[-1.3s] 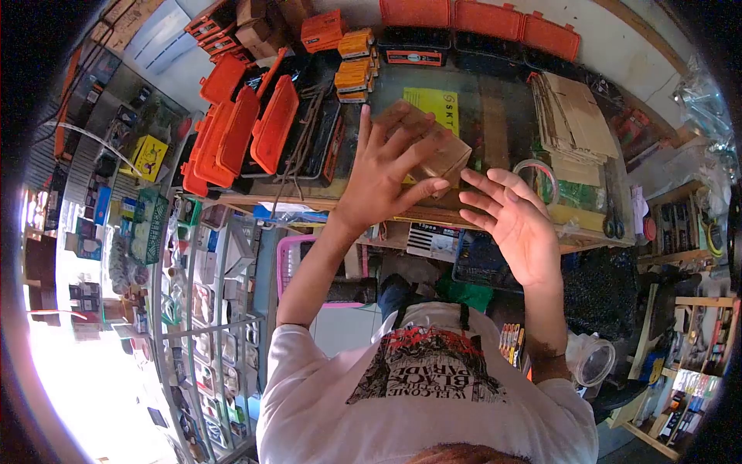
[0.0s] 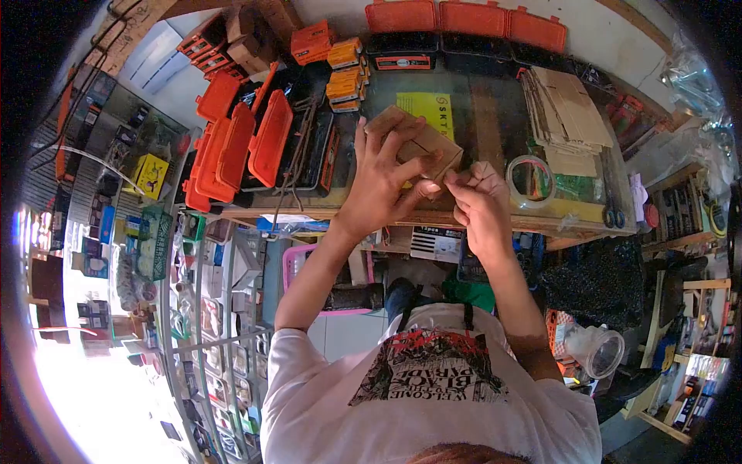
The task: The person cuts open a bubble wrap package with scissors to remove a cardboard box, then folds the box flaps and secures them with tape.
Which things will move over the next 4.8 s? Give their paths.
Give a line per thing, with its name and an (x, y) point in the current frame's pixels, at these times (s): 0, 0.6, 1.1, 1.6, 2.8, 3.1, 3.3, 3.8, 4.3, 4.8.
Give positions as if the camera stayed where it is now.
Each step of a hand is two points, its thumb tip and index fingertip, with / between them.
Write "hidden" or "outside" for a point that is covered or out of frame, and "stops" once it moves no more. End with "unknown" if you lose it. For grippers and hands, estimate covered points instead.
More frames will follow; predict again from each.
left hand: (438, 190)/(435, 160) (435, 188)/(424, 156) (434, 188)/(422, 153) (434, 188)/(419, 148) (429, 188)/(414, 146) (432, 189)/(416, 144) (430, 188)/(415, 144) (421, 188)/(419, 146) (429, 182)/(418, 147) (430, 181)/(420, 145)
right hand: (450, 180)/(471, 179) (441, 172)/(458, 163) (462, 173)/(439, 158) (460, 165)/(443, 157) (460, 167)/(442, 155) (457, 162)/(440, 160) (457, 163)/(440, 160) (456, 178)/(456, 147) (455, 165)/(447, 146) (454, 168)/(445, 150)

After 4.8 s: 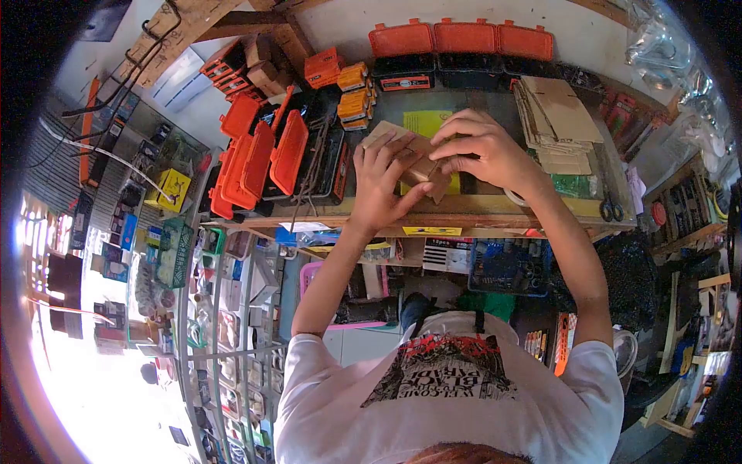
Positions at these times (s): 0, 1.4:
right hand: (448, 170)/(438, 155) (425, 158)/(431, 136)

